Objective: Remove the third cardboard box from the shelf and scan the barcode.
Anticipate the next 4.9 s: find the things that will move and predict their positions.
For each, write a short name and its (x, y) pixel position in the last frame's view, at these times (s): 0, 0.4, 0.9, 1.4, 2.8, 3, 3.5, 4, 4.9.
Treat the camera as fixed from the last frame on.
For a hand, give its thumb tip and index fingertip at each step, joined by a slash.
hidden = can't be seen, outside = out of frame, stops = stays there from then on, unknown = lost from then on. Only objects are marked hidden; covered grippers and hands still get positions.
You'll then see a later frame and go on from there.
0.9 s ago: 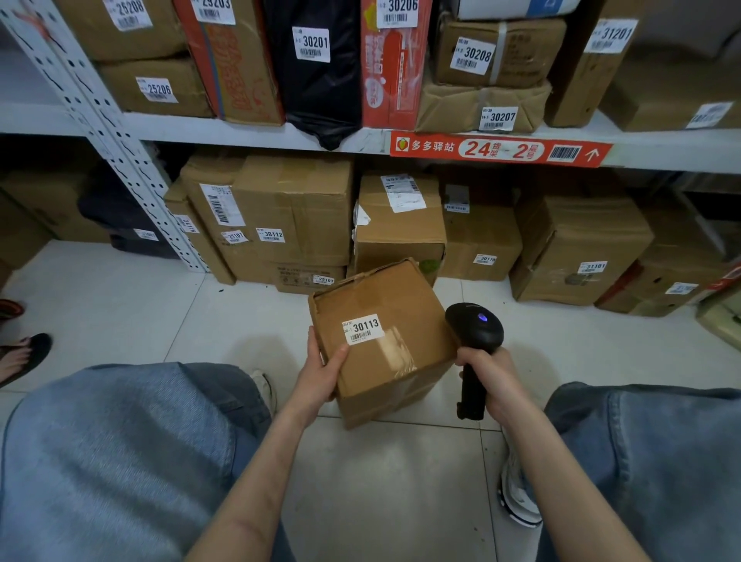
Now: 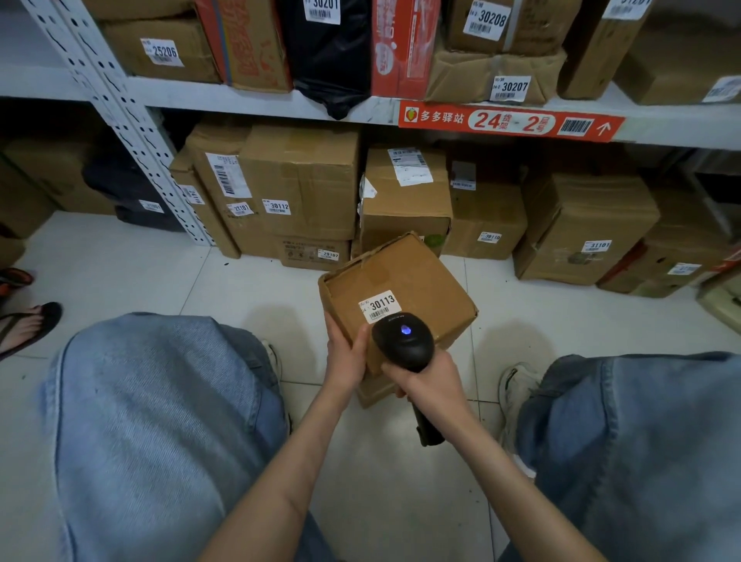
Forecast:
cardboard box labeled 30113: (398, 308) (401, 311) (401, 312) (402, 312) (436, 345) (436, 372) (432, 403) (438, 417) (524, 328)
black handheld barcode scanner: (410, 362) (405, 377) (410, 379) (410, 379) (549, 339) (530, 383) (523, 420) (530, 424) (625, 365)
left hand: (369, 317)/(331, 302) (381, 325)/(341, 309) (377, 329)/(336, 310) (378, 330)/(337, 311) (391, 352)/(369, 315) (390, 375)/(370, 333) (366, 342)/(369, 373) (397, 352)/(393, 388) (465, 287)/(470, 306)
right hand: (380, 365)/(386, 350) (386, 384)/(390, 380) (389, 384)/(395, 384) (389, 382)/(396, 382) (525, 332)/(530, 331) (505, 362)/(508, 375) (491, 392)/(493, 411) (498, 398)/(493, 411) (594, 347)/(586, 350)

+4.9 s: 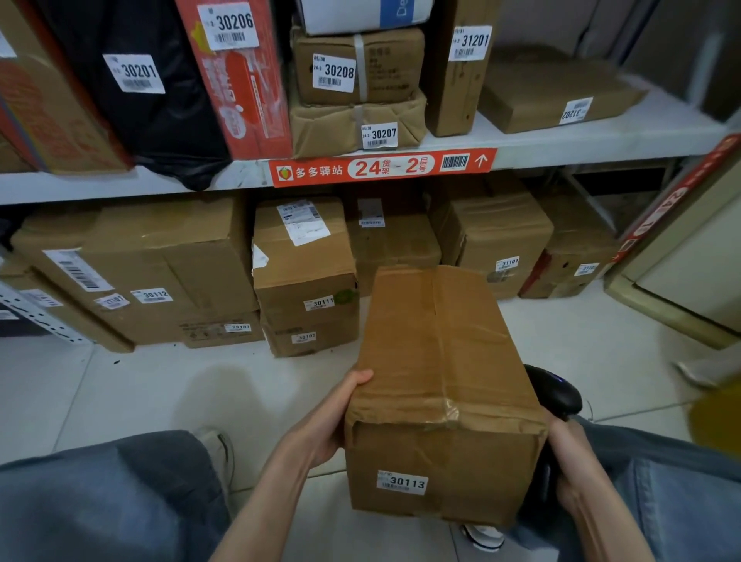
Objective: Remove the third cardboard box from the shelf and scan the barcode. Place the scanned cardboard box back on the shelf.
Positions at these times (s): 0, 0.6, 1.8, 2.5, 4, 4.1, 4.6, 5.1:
cardboard box labeled 30113: (443, 396) (434, 308) (415, 257) (410, 240) stops
black handheld barcode scanner: (551, 417) (529, 323) (479, 248) (476, 272) (398, 405) (398, 407) (403, 419) (403, 415)
left hand: (371, 364)/(383, 383) (370, 295)/(377, 295) (404, 292)/(402, 245) (401, 247)/(416, 214) (329, 396)/(352, 351) (329, 398)/(352, 353) (325, 403)/(345, 354) (326, 404)/(345, 355)
right hand: (518, 402)/(511, 406) (502, 316)/(496, 316) (464, 247)/(466, 248) (458, 274)/(462, 272) (387, 416)/(396, 404) (388, 417)/(397, 406) (399, 424)/(401, 409) (398, 419)/(401, 402)

